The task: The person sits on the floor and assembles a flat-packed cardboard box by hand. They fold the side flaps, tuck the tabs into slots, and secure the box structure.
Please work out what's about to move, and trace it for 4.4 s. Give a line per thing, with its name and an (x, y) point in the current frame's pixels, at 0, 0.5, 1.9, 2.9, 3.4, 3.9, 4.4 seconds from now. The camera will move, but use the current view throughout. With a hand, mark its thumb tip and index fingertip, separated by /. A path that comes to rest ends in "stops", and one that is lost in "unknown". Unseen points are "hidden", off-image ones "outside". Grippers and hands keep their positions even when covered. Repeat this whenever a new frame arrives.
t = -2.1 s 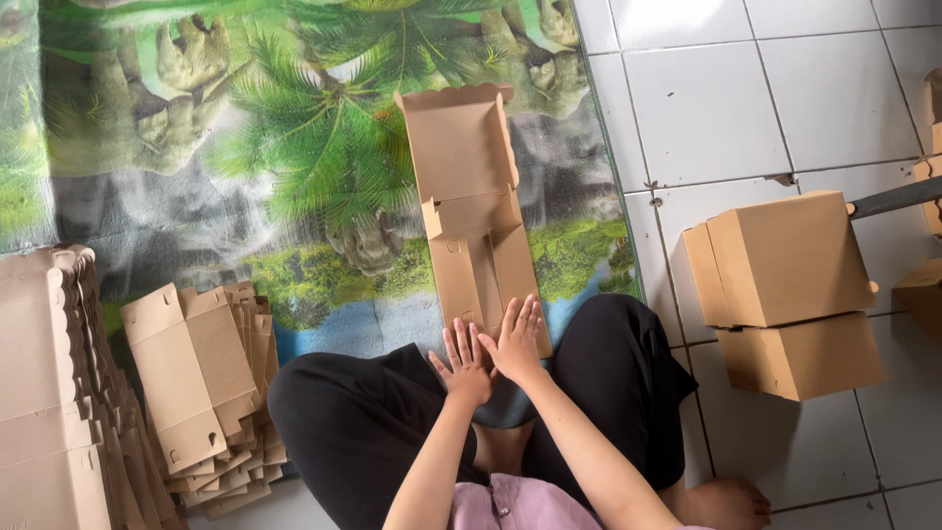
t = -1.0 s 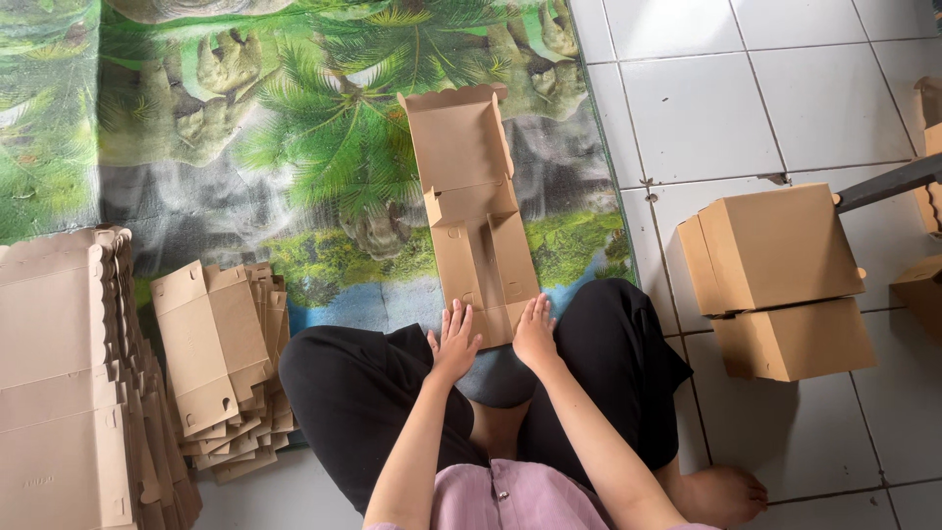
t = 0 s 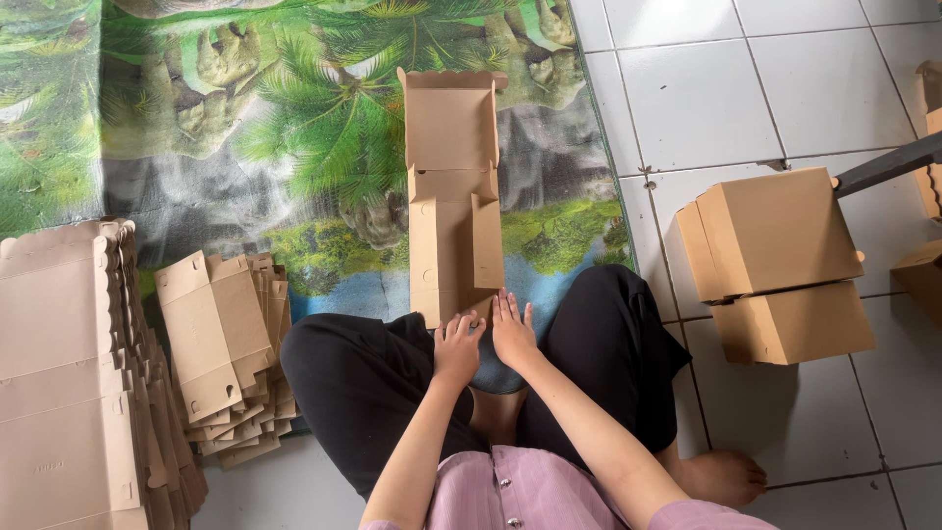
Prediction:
left hand: (473, 349)/(483, 324) (472, 348)/(483, 324) (473, 336)/(482, 325) (472, 350)/(484, 321) (471, 348)/(482, 313) (470, 349)/(481, 335) (418, 316)/(408, 306)
right hand: (511, 334)/(497, 297) (510, 348)/(498, 315) (507, 316)/(491, 280) (501, 255)/(490, 226) (496, 236)/(486, 209) (493, 322)/(489, 286) (504, 343)/(491, 301)

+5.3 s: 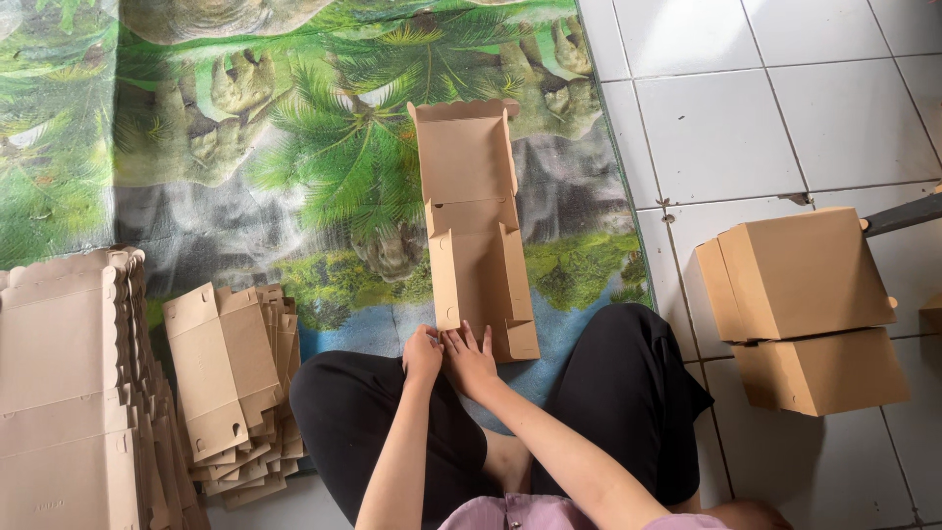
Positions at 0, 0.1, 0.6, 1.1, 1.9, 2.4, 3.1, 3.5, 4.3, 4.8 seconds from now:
brown cardboard box with scalloped lid: (475, 231) (476, 231) (484, 243) (483, 247) (482, 256) (476, 244) (477, 243) (477, 241) (471, 224) (472, 224)
left hand: (440, 346)/(436, 338) (441, 346)/(436, 337) (463, 324)/(451, 332) (480, 335)/(457, 326) (456, 339)/(453, 332) (430, 331)/(428, 323) (454, 335)/(445, 331) (449, 331)/(446, 328) (458, 328)/(457, 328) (463, 331)/(461, 335)
right hand: (448, 369)/(444, 334) (454, 364)/(445, 333) (490, 383)/(477, 356) (471, 390)/(485, 359) (465, 397)/(472, 392) (477, 376)/(483, 378) (478, 395)/(479, 376) (478, 369)/(483, 372) (466, 328)/(466, 327) (472, 328)/(473, 322)

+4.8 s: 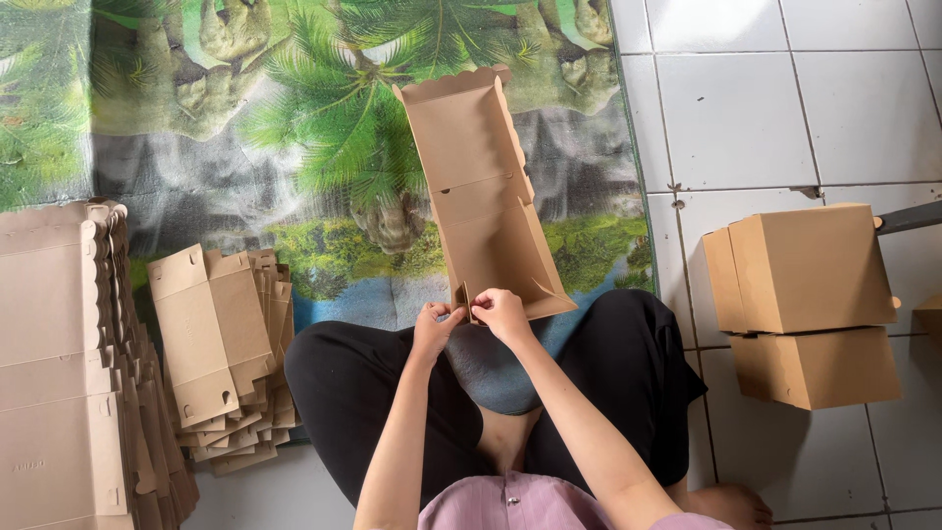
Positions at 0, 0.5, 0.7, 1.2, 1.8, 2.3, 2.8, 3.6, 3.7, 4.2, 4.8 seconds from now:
brown cardboard box with scalloped lid: (478, 200) (477, 199) (477, 199) (476, 198) (478, 199) (475, 198) (482, 216) (472, 238) stops
left hand: (464, 310)/(461, 314) (465, 306)/(461, 307) (463, 302)/(459, 306) (441, 295)/(460, 308) (435, 293)/(453, 300) (433, 293)/(449, 299) (422, 302)/(436, 301) (504, 365)/(498, 357) (501, 359)/(499, 353) stops
right hand: (473, 308)/(474, 302) (470, 308)/(469, 303) (472, 307)/(467, 300) (461, 288)/(474, 297) (465, 307)/(473, 308) (530, 274)/(549, 256) (538, 290)/(546, 290) (506, 344)/(516, 327) stops

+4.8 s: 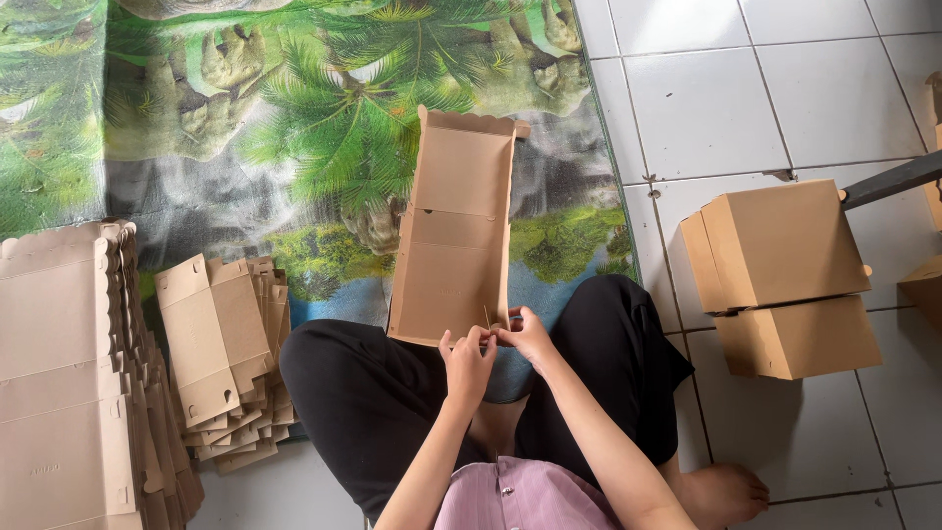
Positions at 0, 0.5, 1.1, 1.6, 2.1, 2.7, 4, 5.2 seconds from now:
brown cardboard box with scalloped lid: (458, 230) (457, 228) (457, 228) (457, 229) (457, 227) (466, 230) (470, 217) (472, 253)
left hand: (492, 338)/(487, 339) (492, 340)/(486, 328) (493, 339)/(494, 327) (490, 339)/(493, 325) (484, 333)/(493, 323) (494, 335)/(496, 326) (432, 302)/(412, 289) (432, 294)/(427, 292)
right hand: (489, 331)/(503, 315) (490, 332)/(498, 317) (493, 330)/(501, 316) (490, 331)/(499, 319) (486, 330)/(496, 319) (498, 320)/(510, 318) (525, 308)/(526, 293) (460, 374)/(466, 376)

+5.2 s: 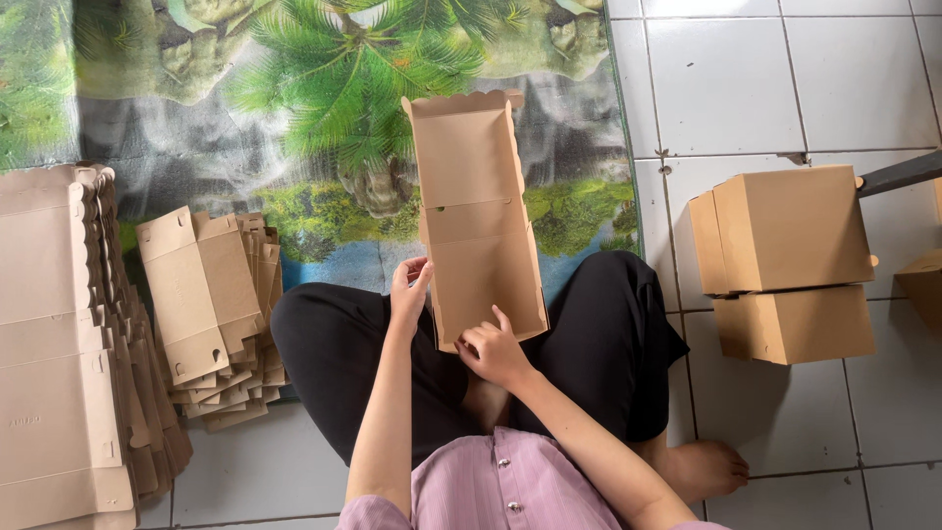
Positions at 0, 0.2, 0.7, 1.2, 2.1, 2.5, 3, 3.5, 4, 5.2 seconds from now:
right hand: (457, 345)/(463, 347) (459, 341)/(465, 341) (459, 281)/(455, 278) (449, 214)/(448, 194) (440, 258)/(440, 254) (436, 264)/(436, 260) (432, 250)/(434, 256) (427, 250)/(433, 249) (423, 259)/(433, 257) (434, 253)/(441, 252)

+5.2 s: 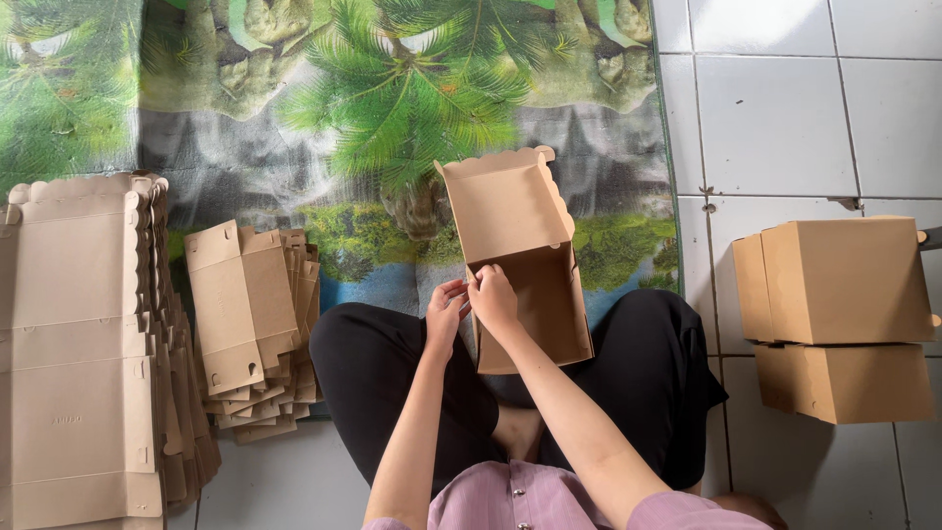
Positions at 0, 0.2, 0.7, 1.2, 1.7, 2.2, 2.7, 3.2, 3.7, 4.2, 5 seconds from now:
left hand: (462, 300)/(460, 280) (463, 297)/(460, 280) (467, 296)/(464, 278) (484, 299)/(479, 276) (549, 280)/(548, 274) (568, 263)/(565, 257) (575, 273)/(573, 268) (576, 276)/(573, 272) (564, 269)/(564, 272) (562, 265)/(558, 270) (561, 281)/(554, 282)
right hand: (472, 284)/(478, 282) (471, 283)/(477, 282) (585, 276)/(595, 265) (580, 265)/(585, 258) (587, 264)/(593, 255) (580, 262)/(588, 254) (576, 265)/(586, 253) (573, 265)/(584, 259) (565, 266)/(581, 264) (582, 264)/(587, 268) (577, 280)/(580, 289)

